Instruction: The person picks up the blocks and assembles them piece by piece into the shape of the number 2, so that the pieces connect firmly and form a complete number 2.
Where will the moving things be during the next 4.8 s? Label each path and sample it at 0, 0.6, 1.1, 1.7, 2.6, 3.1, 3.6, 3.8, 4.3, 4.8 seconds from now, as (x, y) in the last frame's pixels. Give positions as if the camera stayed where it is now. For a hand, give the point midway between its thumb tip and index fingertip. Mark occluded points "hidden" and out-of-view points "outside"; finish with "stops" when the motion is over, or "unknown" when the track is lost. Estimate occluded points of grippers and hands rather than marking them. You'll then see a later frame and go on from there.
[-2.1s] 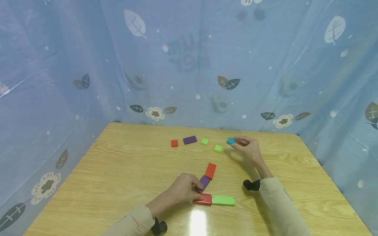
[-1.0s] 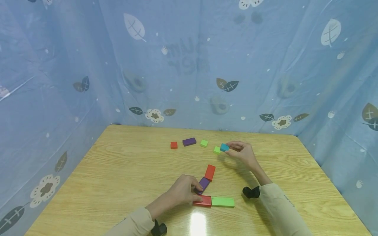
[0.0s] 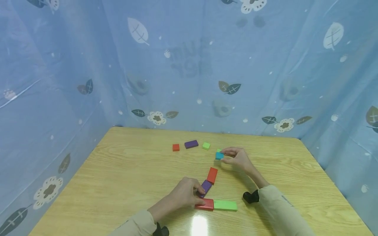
small blue square block: (220, 155) (216, 161) (215, 162) (215, 163) stops
right hand: (222, 157) (218, 162) (217, 163) (216, 164) (216, 165) (217, 167) (217, 165) (222, 157) (231, 141) (226, 146)

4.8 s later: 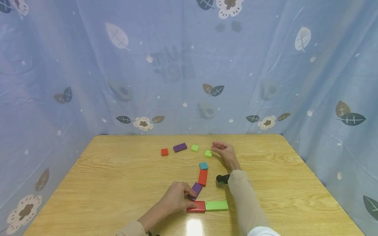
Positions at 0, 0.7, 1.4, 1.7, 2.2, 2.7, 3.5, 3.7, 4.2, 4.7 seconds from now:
small green square block: (209, 153) (209, 153) (212, 143) (211, 143) (209, 143) (207, 145) (203, 155) (201, 156) (200, 158) (198, 158)
right hand: (214, 146) (210, 155) (213, 145) (212, 145) (210, 144) (207, 146) (204, 156) (202, 157) (201, 158) (200, 159)

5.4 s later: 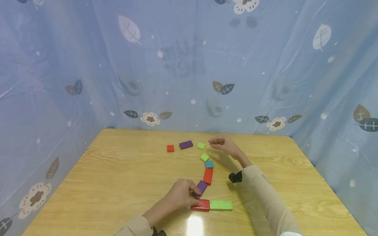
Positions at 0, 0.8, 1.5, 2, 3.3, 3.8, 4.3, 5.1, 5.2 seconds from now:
small green square block: (201, 146) (201, 145) (206, 140) (201, 140) (197, 150) (196, 153) stops
right hand: (211, 145) (203, 146) (207, 141) (202, 142) (197, 153) (196, 154) (198, 153) (203, 141) (204, 140)

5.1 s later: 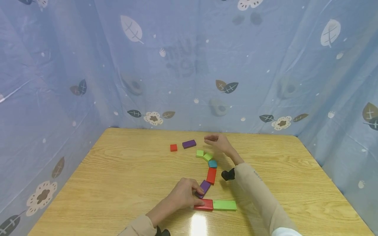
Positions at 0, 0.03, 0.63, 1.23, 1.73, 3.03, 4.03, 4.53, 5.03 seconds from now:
purple rectangular block: (189, 144) (189, 144) (189, 144) (189, 144) (191, 145) (191, 142) (187, 152) (187, 156) (189, 156)
right hand: (206, 141) (207, 139) (196, 139) (194, 143) (194, 146) (195, 144) (190, 154) stops

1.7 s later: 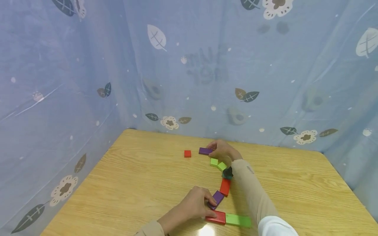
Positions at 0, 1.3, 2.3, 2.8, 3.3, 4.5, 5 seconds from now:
purple rectangular block: (206, 151) (207, 149) (202, 159) (201, 163) stops
right hand: (209, 153) (210, 151) (205, 161) (204, 164) (206, 164) (206, 163) (217, 148)

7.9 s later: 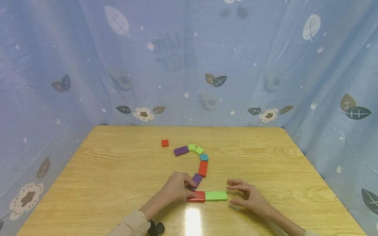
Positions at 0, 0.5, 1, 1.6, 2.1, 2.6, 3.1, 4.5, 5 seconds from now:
left hand: (197, 194) (198, 193) (197, 194) (198, 193) (196, 167) (169, 135) (157, 135) (163, 141) (165, 143)
right hand: (232, 196) (223, 198) stops

